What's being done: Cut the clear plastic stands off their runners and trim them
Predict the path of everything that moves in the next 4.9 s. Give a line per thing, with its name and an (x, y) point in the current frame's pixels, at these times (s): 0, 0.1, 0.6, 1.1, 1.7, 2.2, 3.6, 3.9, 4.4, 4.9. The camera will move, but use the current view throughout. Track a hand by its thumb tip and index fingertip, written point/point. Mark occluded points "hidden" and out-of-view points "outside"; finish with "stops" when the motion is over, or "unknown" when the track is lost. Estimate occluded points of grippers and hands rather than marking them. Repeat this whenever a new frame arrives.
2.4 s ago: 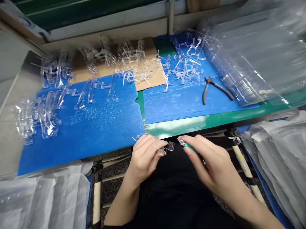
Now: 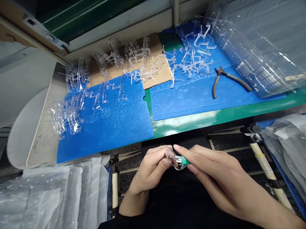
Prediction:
green craft knife: (184, 161) (184, 161) (184, 163) (185, 153) (186, 160) (185, 165) (195, 154) (187, 160) (124, 184) (78, 212)
clear plastic stand: (173, 160) (173, 160) (173, 161) (174, 166) (172, 160) (174, 163) (173, 168) (161, 164) (105, 199) outside
left hand: (172, 160)/(175, 169) (172, 161)/(175, 169) (171, 161)/(173, 170) (173, 167)/(176, 174) (171, 163)/(175, 172) (172, 165)/(174, 173) (170, 170)/(176, 179) (159, 164)/(170, 166) (119, 204)/(81, 193) outside
right hand: (193, 167)/(173, 148) (193, 167)/(173, 148) (193, 169)/(171, 150) (192, 162)/(174, 144) (193, 168)/(174, 148) (191, 174)/(170, 156) (175, 151)/(180, 165) (165, 163)/(166, 163) (105, 192)/(116, 189) outside

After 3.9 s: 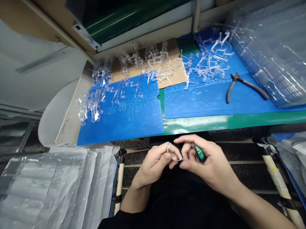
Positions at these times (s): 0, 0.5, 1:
green craft knife: (199, 153) (141, 164) (105, 178)
clear plastic stand: (173, 155) (123, 176) (94, 209)
left hand: (171, 154)/(180, 159) (133, 183)/(107, 165) (111, 212)/(84, 200)
right hand: (178, 153)/(178, 153) (124, 170)/(132, 170) (89, 192)/(89, 194)

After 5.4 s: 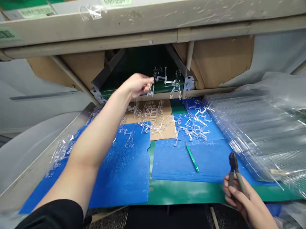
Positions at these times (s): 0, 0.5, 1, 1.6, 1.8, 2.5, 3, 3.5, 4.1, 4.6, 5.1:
gray-handled cutting pliers: (235, 173) (160, 206) (158, 209) (161, 208) (159, 201) outside (176, 220) (158, 219) (160, 220) (168, 219) (214, 145)
clear plastic stand: (153, 83) (141, 181) (142, 188) (146, 190) (148, 185) (131, 168) stops
clear plastic stand: (176, 86) (175, 172) (175, 177) (182, 182) (178, 179) (178, 177) (154, 175) (145, 192) (149, 195) (157, 194) (159, 145)
clear plastic runner: (165, 79) (160, 173) (162, 181) (165, 180) (164, 176) (164, 170) (169, 171) (160, 186) (165, 191) (174, 190) hidden
left hand: (156, 86)/(149, 93) (145, 178)/(142, 186) (145, 187)/(142, 198) (150, 186)/(147, 197) (153, 181)/(146, 192) (174, 167)/(179, 168) (161, 170)/(151, 176) (147, 188)/(143, 193) (152, 192)/(146, 198) (160, 191)/(154, 199) (165, 140)/(158, 144)
right hand: (224, 182)/(220, 180) (156, 222)/(156, 220) (153, 223)/(154, 225) (154, 223)/(156, 228) (153, 212)/(157, 217) outside outside outside outside outside (203, 147)/(207, 148)

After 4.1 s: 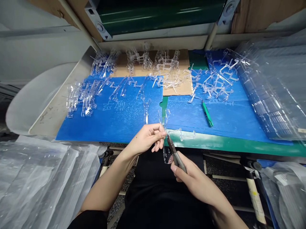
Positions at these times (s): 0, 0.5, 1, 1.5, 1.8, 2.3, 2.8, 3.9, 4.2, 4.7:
green craft knife: (207, 114) (207, 114) (207, 114) (202, 106) (201, 122) (179, 151) (180, 163) (175, 162) (176, 162) (192, 146)
gray-handled cutting pliers: (175, 154) (182, 154) (239, 101) (239, 108) stops
clear plastic stand: (165, 135) (174, 135) (177, 96) (170, 122) (155, 137) (151, 147) (156, 154) (157, 156) stops
clear plastic runner: (182, 134) (191, 134) hidden hidden hidden hidden hidden hidden hidden hidden
left hand: (169, 133)/(162, 138) (178, 132)/(170, 139) (183, 91)/(175, 94) (170, 127)/(173, 126) (154, 142)/(160, 143) (154, 149)/(159, 151) (158, 153)/(163, 156) (160, 155)/(160, 158) (161, 155)/(162, 160) (162, 157)/(166, 161)
right hand: (170, 163)/(170, 166) (179, 164)/(179, 170) (225, 103)/(228, 107) (203, 108)/(205, 108) (201, 124)/(197, 121) (179, 156)/(172, 142) (178, 165)/(170, 142) (180, 164)/(165, 145) (186, 165)/(168, 147) (190, 148)/(188, 126)

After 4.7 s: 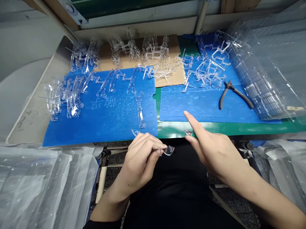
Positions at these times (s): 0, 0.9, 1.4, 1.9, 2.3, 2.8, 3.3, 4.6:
green craft knife: (190, 134) (178, 160) (177, 164) (181, 167) (183, 165) (191, 147) (196, 155) (194, 170)
clear plastic stand: (157, 148) (164, 156) (164, 160) (166, 160) (167, 159) (167, 159) (141, 141) (156, 157)
left hand: (160, 149)/(165, 152) (164, 156)/(169, 165) (163, 158)/(167, 169) (166, 159)/(165, 169) (166, 158)/(168, 168) (166, 158)/(169, 167) (107, 131)/(127, 136) (167, 165)/(162, 160)
right hand: (188, 136)/(184, 115) (180, 162)/(169, 151) (193, 167)/(171, 151) (195, 171)/(174, 152) (195, 171)/(175, 150) (193, 153)/(181, 134) (174, 153)/(173, 148) (189, 166)/(180, 160)

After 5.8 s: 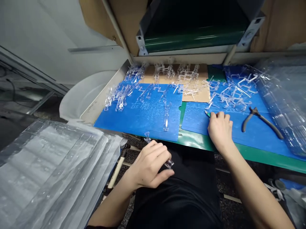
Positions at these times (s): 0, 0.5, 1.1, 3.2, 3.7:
green craft knife: (209, 114) (217, 122) stops
clear plastic stand: (162, 155) (161, 139) (177, 135) hidden hidden
left hand: (175, 169)/(168, 164) (169, 150)/(174, 140) (180, 129)/(187, 134) unknown
right hand: (210, 117)/(208, 113) (173, 147)/(172, 138) (188, 145)/(183, 137) unknown

